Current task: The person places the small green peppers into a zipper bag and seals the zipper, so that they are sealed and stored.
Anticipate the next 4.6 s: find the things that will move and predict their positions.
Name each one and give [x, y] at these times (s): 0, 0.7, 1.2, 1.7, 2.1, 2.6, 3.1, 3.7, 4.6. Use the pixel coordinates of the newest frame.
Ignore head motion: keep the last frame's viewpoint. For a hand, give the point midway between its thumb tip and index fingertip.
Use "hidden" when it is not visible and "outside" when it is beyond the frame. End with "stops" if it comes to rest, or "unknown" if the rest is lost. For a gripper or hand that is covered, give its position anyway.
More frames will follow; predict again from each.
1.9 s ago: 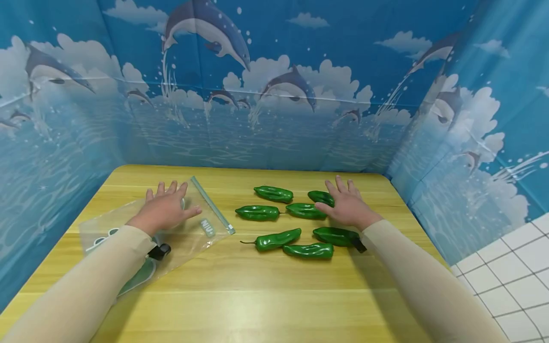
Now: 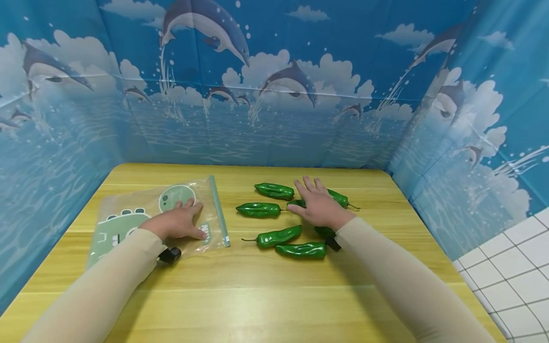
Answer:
clear zipper bag with green dinosaur print: [157, 222] [157, 222] [159, 219] [162, 218] [168, 216] [171, 216] stops
left hand: [214, 220] [217, 229] [218, 230] [219, 232] [221, 234] [227, 237] [228, 237] [229, 235] [235, 233]
right hand: [300, 194] [251, 205] unknown

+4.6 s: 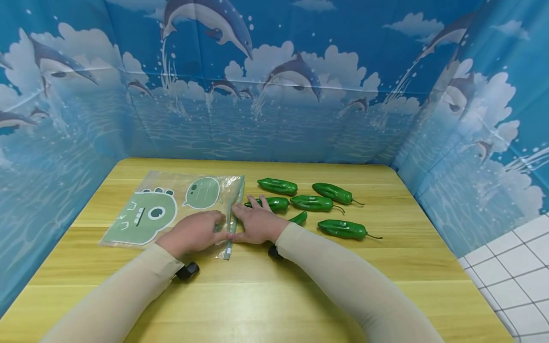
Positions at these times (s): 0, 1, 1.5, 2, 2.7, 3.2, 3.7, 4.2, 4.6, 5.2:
left hand: [238, 229] [238, 226] [234, 228] [237, 217] [234, 225] [232, 215] [230, 223] [233, 214] [233, 215] [233, 224]

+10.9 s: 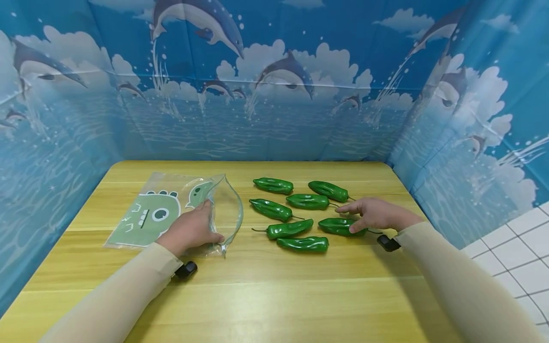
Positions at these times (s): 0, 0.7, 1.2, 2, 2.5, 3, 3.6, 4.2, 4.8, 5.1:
clear zipper bag with green dinosaur print: [175, 212] [175, 212] [176, 213] [177, 210] [177, 209] [180, 207] [180, 205] [181, 205] stops
small green pepper: [342, 227] [338, 214] [296, 203] [244, 210] [237, 215] [233, 220] [228, 224] stops
left hand: [225, 217] [224, 217] [226, 218] [229, 216] [230, 216] [231, 214] stops
right hand: [349, 220] [348, 213] [308, 203] [258, 211] [250, 215] [246, 218] [243, 221] stops

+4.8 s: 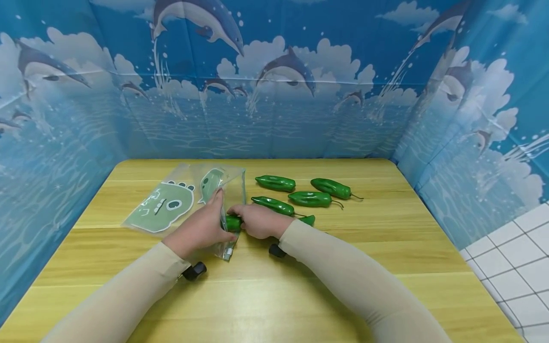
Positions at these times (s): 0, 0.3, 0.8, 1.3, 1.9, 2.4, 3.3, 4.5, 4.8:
right hand: [242, 219] [241, 219] [243, 219] [244, 223] [247, 224] [247, 223] [250, 224] [248, 220] [261, 210]

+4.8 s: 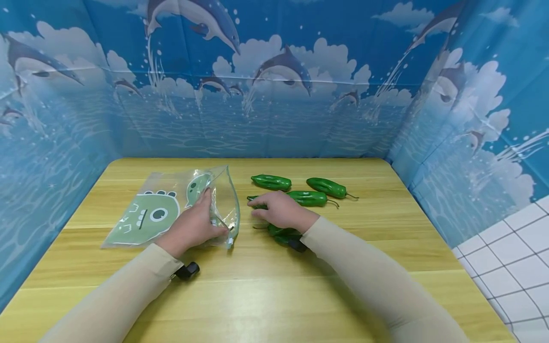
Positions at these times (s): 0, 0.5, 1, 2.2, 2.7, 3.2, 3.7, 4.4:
small green pepper: [289, 240] [289, 240] [289, 240] [300, 242] [301, 242] [294, 226] [278, 212] [255, 210]
right hand: [258, 210] [279, 208] [302, 223] [313, 245] [314, 243] [305, 227] [289, 214] [266, 211]

